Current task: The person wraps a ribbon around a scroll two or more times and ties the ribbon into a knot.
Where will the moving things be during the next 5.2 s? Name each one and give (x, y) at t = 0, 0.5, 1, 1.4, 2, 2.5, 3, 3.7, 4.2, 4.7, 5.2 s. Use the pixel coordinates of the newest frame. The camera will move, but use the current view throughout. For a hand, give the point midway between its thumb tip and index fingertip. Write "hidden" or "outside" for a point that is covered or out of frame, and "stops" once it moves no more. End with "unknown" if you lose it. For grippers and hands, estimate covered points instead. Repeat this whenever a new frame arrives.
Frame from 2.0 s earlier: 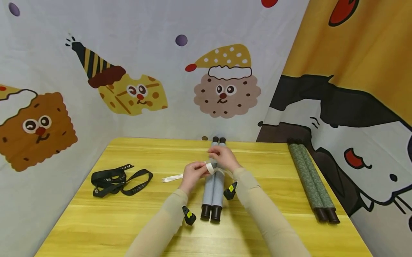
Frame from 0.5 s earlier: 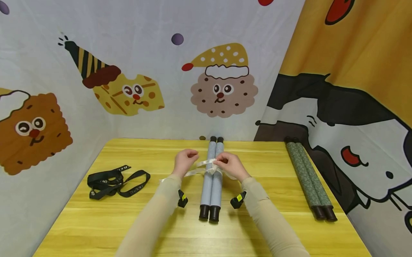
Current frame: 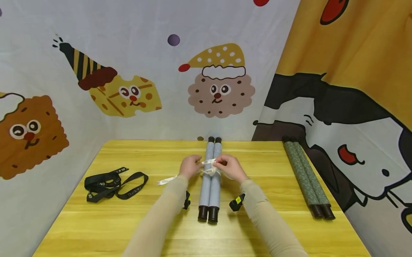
left hand: (203, 161) (199, 161) (179, 156) (178, 167) (204, 186) (221, 189) (220, 186) (211, 165) (209, 166) (203, 167) (197, 169)
right hand: (215, 165) (215, 166) (217, 163) (216, 161) (217, 161) (217, 160) (217, 160) (213, 161) (211, 162) (217, 187) (242, 187)

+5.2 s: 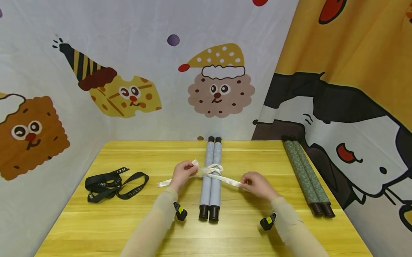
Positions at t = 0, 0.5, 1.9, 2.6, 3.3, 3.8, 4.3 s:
left hand: (197, 168) (196, 169) (205, 167) (209, 171) stops
right hand: (242, 186) (252, 185) (250, 186) (249, 189) (249, 187) (242, 182) (223, 177)

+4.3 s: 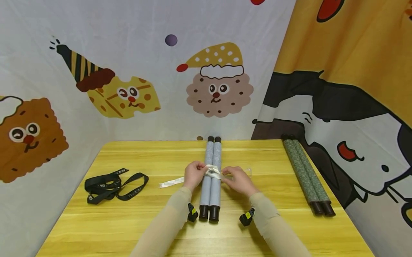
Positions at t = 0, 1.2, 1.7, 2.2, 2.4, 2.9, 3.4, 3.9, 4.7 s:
right hand: (223, 177) (217, 174) (215, 173) (216, 169) (217, 170) (217, 172) (215, 170) (214, 166) (217, 168)

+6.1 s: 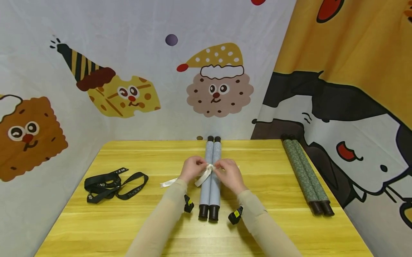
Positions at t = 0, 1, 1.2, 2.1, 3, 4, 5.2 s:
left hand: (208, 165) (204, 166) (202, 166) (192, 166) (187, 166) (185, 167) (179, 167)
right hand: (215, 169) (206, 178) (208, 178) (224, 177) (230, 178) (233, 176) (209, 179)

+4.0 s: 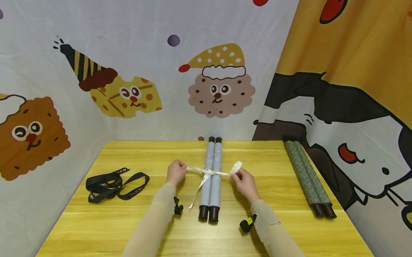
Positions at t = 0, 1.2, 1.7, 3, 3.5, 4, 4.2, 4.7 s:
light blue scroll: (212, 178) (212, 179) (213, 179) (274, 176) (283, 176) stops
white ribbon: (209, 173) (204, 174) (203, 175) (266, 176) (274, 172) stops
left hand: (186, 167) (180, 167) (184, 174) (157, 179) (145, 175) (128, 167) (121, 166) (107, 162)
right hand: (234, 176) (210, 179) (212, 177) (278, 179) (287, 178) (287, 177) (287, 175) (276, 166)

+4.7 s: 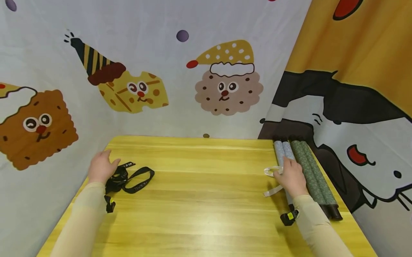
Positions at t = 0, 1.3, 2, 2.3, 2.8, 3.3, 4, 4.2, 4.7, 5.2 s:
black printed ribbon: (120, 180) (123, 181) (131, 176) (132, 177) (128, 182) (132, 182) stops
left hand: (114, 156) (126, 170) (144, 141) (164, 142) (188, 156) (198, 164) (199, 163) (197, 166) (195, 167) (194, 170)
right hand: (282, 165) (249, 175) (241, 167) (232, 162) (214, 160) (204, 162) (209, 162) (210, 161) (211, 160) (204, 159)

